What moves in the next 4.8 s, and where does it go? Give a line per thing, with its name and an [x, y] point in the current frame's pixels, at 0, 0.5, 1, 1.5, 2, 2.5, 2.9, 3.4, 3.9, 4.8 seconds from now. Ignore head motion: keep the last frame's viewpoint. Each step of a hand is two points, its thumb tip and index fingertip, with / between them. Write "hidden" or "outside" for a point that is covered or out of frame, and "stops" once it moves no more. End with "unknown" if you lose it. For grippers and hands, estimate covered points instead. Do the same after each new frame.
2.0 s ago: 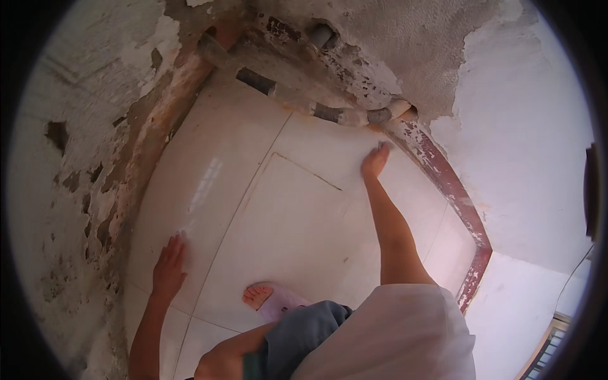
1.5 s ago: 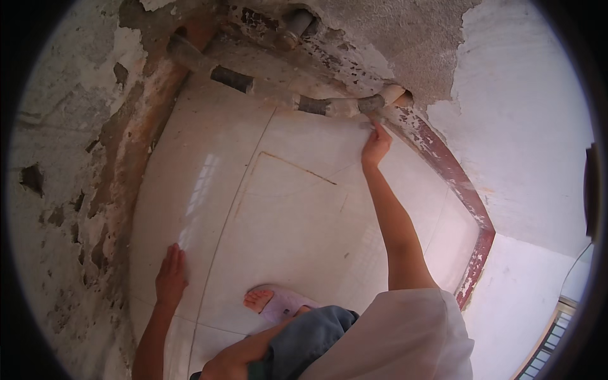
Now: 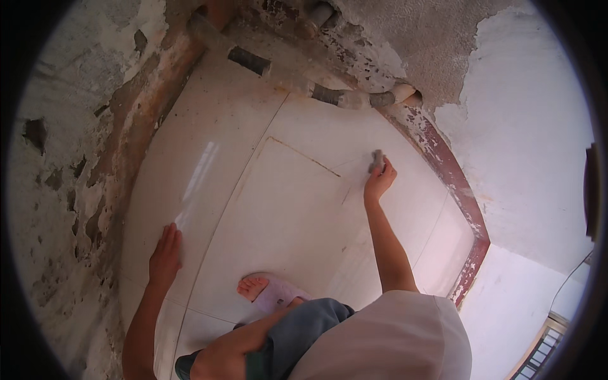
small gray cleaning rag: [377, 161] [242, 132] [343, 249] [340, 251] [352, 234] hidden hidden hidden [240, 15] outside
right hand: [379, 167]/[386, 158] [241, 136]/[238, 125] [345, 249]/[350, 245] [344, 250]/[346, 245] [356, 236]/[360, 230] [328, 78]/[331, 73] [246, 70]/[250, 66] [239, 46]/[239, 38] [238, 19]/[247, 9] [236, 10]/outside

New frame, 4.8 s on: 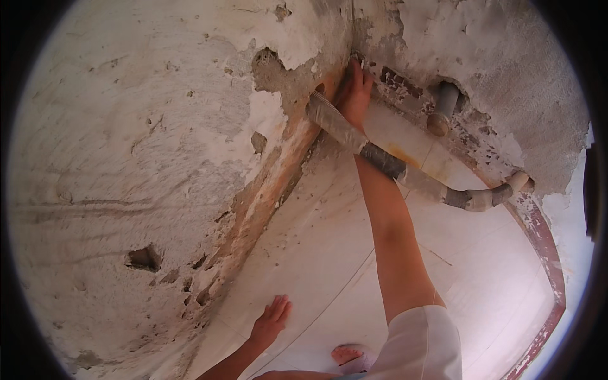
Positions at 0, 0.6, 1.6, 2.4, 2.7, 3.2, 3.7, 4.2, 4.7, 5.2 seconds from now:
small gray cleaning rag: [354, 61] [376, 96] [355, 101] [407, 108] [356, 104] [429, 151] [421, 151] [436, 133] [345, 116] [317, 144]
right hand: [351, 80]/[355, 63] [375, 112]/[375, 103] [345, 116]/[345, 107] [392, 121]/[393, 112] [358, 111]/[356, 102] [443, 150]/[448, 140] [428, 150]/[428, 142] [425, 144]/[427, 133] [345, 118]/[344, 106] [322, 148]/[320, 137]

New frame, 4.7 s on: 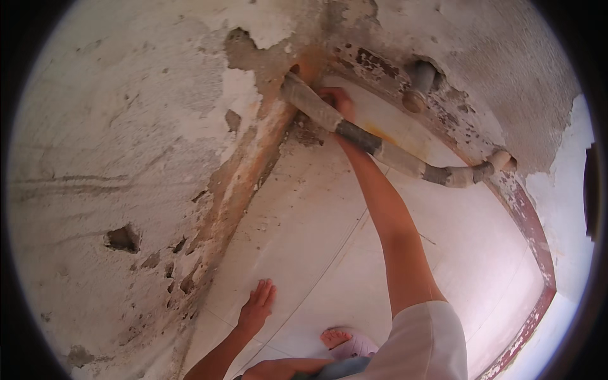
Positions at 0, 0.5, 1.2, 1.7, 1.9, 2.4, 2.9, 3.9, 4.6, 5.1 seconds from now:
small gray cleaning rag: [324, 97] [296, 126] [329, 119] [301, 136] [287, 147] [223, 260] [369, 138] [390, 155] [380, 191] [253, 288]
left hand: [270, 313]/[274, 289] [270, 308]/[276, 289] [272, 303]/[277, 284] [270, 302]/[275, 284] [271, 300]/[276, 283] [271, 301]/[276, 286] [270, 296]/[277, 282] [268, 297]/[277, 282] [246, 366]/[239, 358] [239, 367]/[232, 361]
right hand: [324, 99]/[322, 87] [302, 130]/[299, 119] [331, 120]/[331, 114] [305, 138]/[301, 134] [287, 157]/[286, 151] [237, 263]/[228, 259] [369, 135]/[371, 128] [389, 163]/[386, 153] [378, 197]/[378, 188] [250, 288]/[247, 284]

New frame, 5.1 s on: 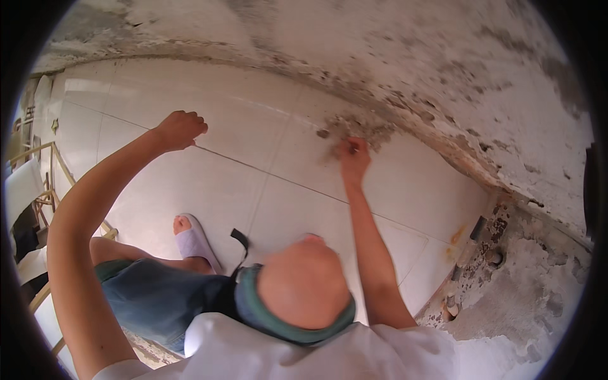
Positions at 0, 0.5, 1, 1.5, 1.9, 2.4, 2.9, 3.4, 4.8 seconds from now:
small gray cleaning rag: [344, 148] [391, 169] [222, 62] [252, 74] [285, 116] [409, 151] [267, 98] [365, 135] [395, 154]
left hand: [189, 146]/[197, 133] [165, 138]/[177, 112] [162, 136]/[171, 116] [163, 136]/[171, 116] [164, 135]/[173, 113] [157, 152]/[166, 115] [154, 151]/[166, 116] [157, 151]/[165, 115] [160, 150]/[170, 114]
right hand: [343, 145]/[348, 141] [393, 166]/[391, 159] [225, 76]/[220, 65] [253, 87]/[254, 79] [293, 120]/[294, 115] [412, 146]/[415, 144] [273, 98]/[272, 92] [369, 134]/[368, 124] [393, 156]/[399, 147]

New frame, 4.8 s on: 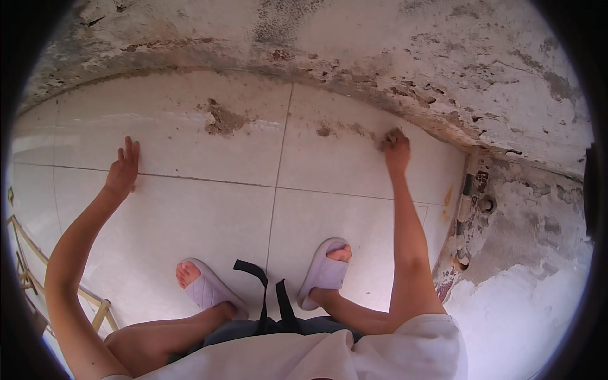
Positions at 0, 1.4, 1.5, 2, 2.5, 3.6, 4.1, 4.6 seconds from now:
small gray cleaning rag: [389, 139] [297, 140] [346, 122] [289, 122] [294, 104] [255, 120] [144, 111] [182, 110]
left hand: [131, 189]/[134, 142] [119, 192]/[124, 147] [119, 192]/[123, 146] [122, 190]/[127, 146] [124, 183]/[130, 145] [129, 183]/[134, 145] [130, 171]/[139, 142] [121, 175]/[124, 141]
right hand: [387, 141]/[391, 131] [329, 141]/[327, 135] [360, 133]/[361, 127] [309, 125]/[305, 118] [305, 106]/[303, 98] [255, 126]/[249, 113] [157, 113]/[157, 103] [191, 113]/[192, 87]

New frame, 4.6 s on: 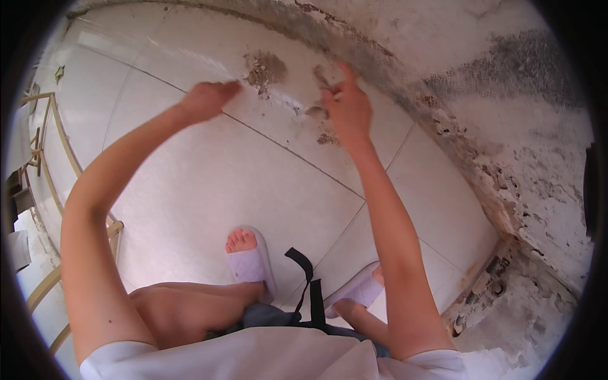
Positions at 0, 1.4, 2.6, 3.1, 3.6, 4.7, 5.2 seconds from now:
small gray cleaning rag: [323, 92] [303, 75] [332, 75] [329, 129] [306, 201] [283, 102] [290, 104]
left hand: [216, 114]/[238, 84] [178, 135]/[173, 88] [177, 138]/[172, 91] [176, 141]/[169, 94] [178, 134]/[173, 90] [187, 137]/[181, 94] [143, 150]/[128, 115]
right hand: [331, 100]/[342, 77] [308, 76]/[311, 76] [332, 80]/[333, 74] [323, 125]/[325, 116] [304, 197]/[310, 194] [283, 95]/[284, 91] [291, 99]/[295, 100]

